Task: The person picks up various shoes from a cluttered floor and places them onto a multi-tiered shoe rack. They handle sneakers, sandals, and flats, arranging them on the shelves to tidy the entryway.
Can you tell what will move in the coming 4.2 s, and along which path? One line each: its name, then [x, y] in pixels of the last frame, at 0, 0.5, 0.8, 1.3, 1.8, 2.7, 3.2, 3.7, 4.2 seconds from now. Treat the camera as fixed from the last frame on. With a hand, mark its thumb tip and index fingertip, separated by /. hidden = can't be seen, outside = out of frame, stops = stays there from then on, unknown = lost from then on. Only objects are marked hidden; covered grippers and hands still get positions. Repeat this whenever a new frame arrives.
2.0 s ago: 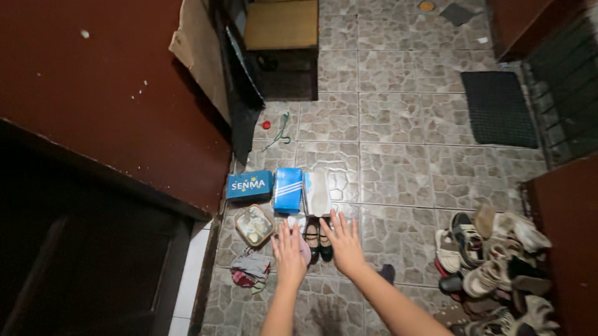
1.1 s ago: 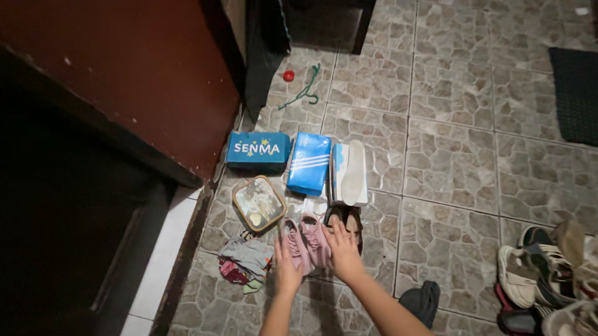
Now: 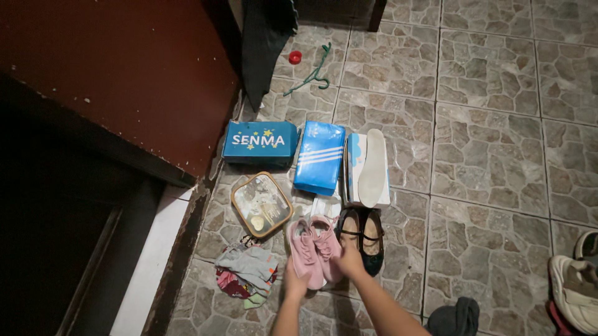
pair of pink sneakers: [314, 251] [322, 256] [329, 254] [344, 212] [377, 152] hidden hidden hidden hidden
left hand: [312, 271]/[292, 249] [312, 278]/[298, 251] [321, 284]/[303, 249] [330, 258]/[303, 206] [335, 305]/[263, 121] unknown
right hand: [332, 258]/[343, 233] [335, 269]/[343, 251] [351, 272]/[352, 248] [381, 234]/[383, 195] [457, 197]/[449, 112] unknown

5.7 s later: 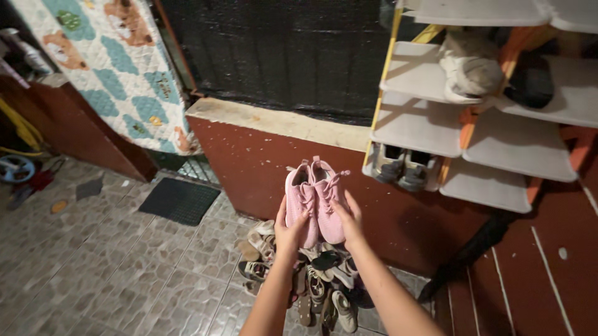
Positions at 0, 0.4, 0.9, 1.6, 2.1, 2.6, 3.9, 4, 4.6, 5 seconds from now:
pair of pink sneakers: [315, 203] [349, 192] [389, 188] [412, 188] [406, 190] [394, 193] [403, 179] [407, 178] [434, 179] [458, 174]
left hand: [306, 214]/[289, 196] [338, 202]/[320, 184] [370, 192]/[367, 179] [380, 182]/[389, 173] [359, 182]/[379, 180] [359, 184]/[385, 203] [392, 193]/[387, 184] [397, 192]/[394, 181] [422, 187]/[422, 182] [445, 180]/[446, 175]
right hand: [333, 203]/[342, 190] [367, 194]/[375, 179] [420, 192]/[422, 185] [446, 194]/[426, 187] [449, 194]/[443, 179] [433, 205]/[421, 169] [418, 178]/[421, 171] [426, 178]/[419, 166] [443, 187]/[449, 174] [467, 182]/[472, 170]

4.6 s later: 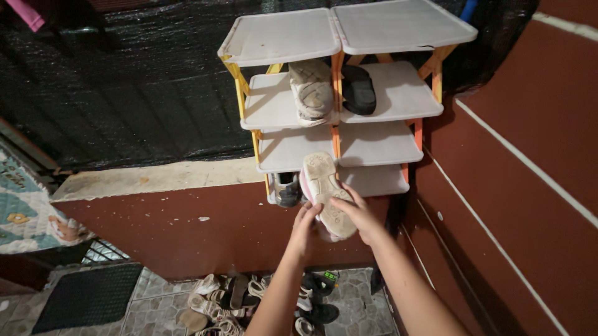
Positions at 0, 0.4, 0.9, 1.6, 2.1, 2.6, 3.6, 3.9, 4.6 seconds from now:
pair of pink sneakers: [326, 194] [342, 184] [351, 177] [360, 173] [361, 165] [377, 171] [357, 145] [291, 139] [265, 111]
left hand: [316, 207]/[319, 199] [332, 194]/[336, 187] [345, 187]/[351, 180] [352, 184]/[361, 177] [349, 171]/[360, 178] [379, 193]/[369, 177] [358, 183]/[342, 153] [293, 175]/[285, 153] [261, 134]/[267, 124]
right hand: [333, 201]/[338, 185] [349, 191]/[353, 176] [358, 182]/[368, 170] [355, 217]/[373, 191] [357, 202]/[373, 172] [366, 217]/[393, 196] [347, 198]/[377, 181] [290, 193]/[310, 169] [263, 160]/[271, 124]

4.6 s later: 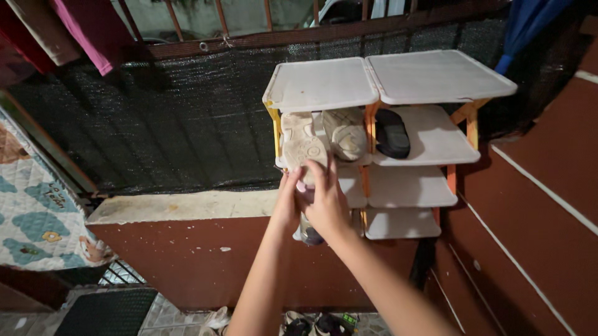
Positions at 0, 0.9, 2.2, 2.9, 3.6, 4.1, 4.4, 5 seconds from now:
pair of pink sneakers: [303, 147] [292, 133] [293, 133] [291, 132] [288, 134] [290, 131] [291, 132] [296, 132]
left hand: [297, 169]/[301, 158] [283, 170]/[276, 157] [296, 183]/[282, 155] [296, 184]/[282, 155] [295, 186]/[280, 158] [295, 184]/[281, 154] [296, 186]/[281, 156] [333, 186]/[328, 161]
right hand: [297, 194]/[309, 160] [281, 159]/[297, 120] [286, 147]/[295, 110] [282, 126]/[296, 102] [287, 127]/[293, 103] [288, 135]/[294, 110] [293, 138]/[297, 111] [332, 162]/[334, 140]

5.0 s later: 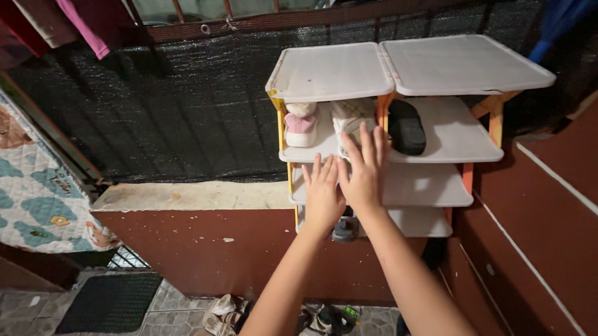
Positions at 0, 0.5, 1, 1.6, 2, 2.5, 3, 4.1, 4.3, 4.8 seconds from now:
left hand: [341, 184]/[337, 156] [336, 182]/[335, 153] [335, 177]/[332, 149] [329, 169]/[338, 146] [339, 169]/[329, 138] [345, 171]/[341, 146] [344, 175]/[344, 147] outside outside outside
right hand: [340, 158]/[344, 135] [341, 154]/[342, 132] [337, 157]/[346, 138] [340, 165]/[340, 148] [341, 158]/[343, 143] [347, 158]/[354, 140] [347, 158]/[356, 137] [169, 325]/[139, 308] outside outside

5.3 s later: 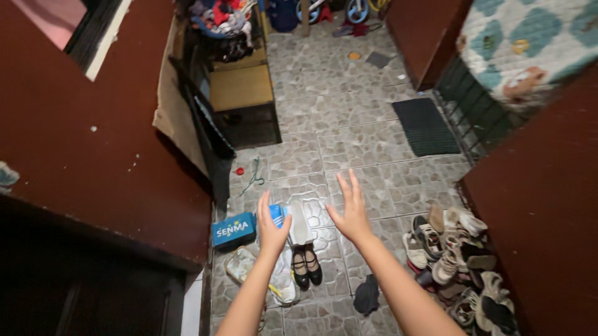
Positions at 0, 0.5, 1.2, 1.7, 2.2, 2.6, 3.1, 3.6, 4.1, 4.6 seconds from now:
pair of black strap flats: [306, 266] [306, 266] [306, 266] [309, 263] [312, 263] [312, 263] [316, 264] [314, 259] [315, 240] [277, 234]
left hand: [289, 215]/[267, 193] [285, 233]/[265, 214] [296, 267]/[281, 252] [305, 276]/[294, 263] [303, 279]/[292, 267] [305, 278]/[294, 266] [311, 279]/[299, 266] [310, 273]/[298, 258] [310, 260]/[290, 246] [251, 241]/[273, 229]
right hand: [327, 206]/[340, 175] [308, 218]/[316, 191] [307, 256]/[310, 234] [317, 271]/[314, 250] [317, 284]/[310, 271] [317, 284]/[315, 275] [319, 286]/[317, 276] [319, 285]/[316, 274] [322, 270]/[320, 256] [293, 266]/[288, 252]

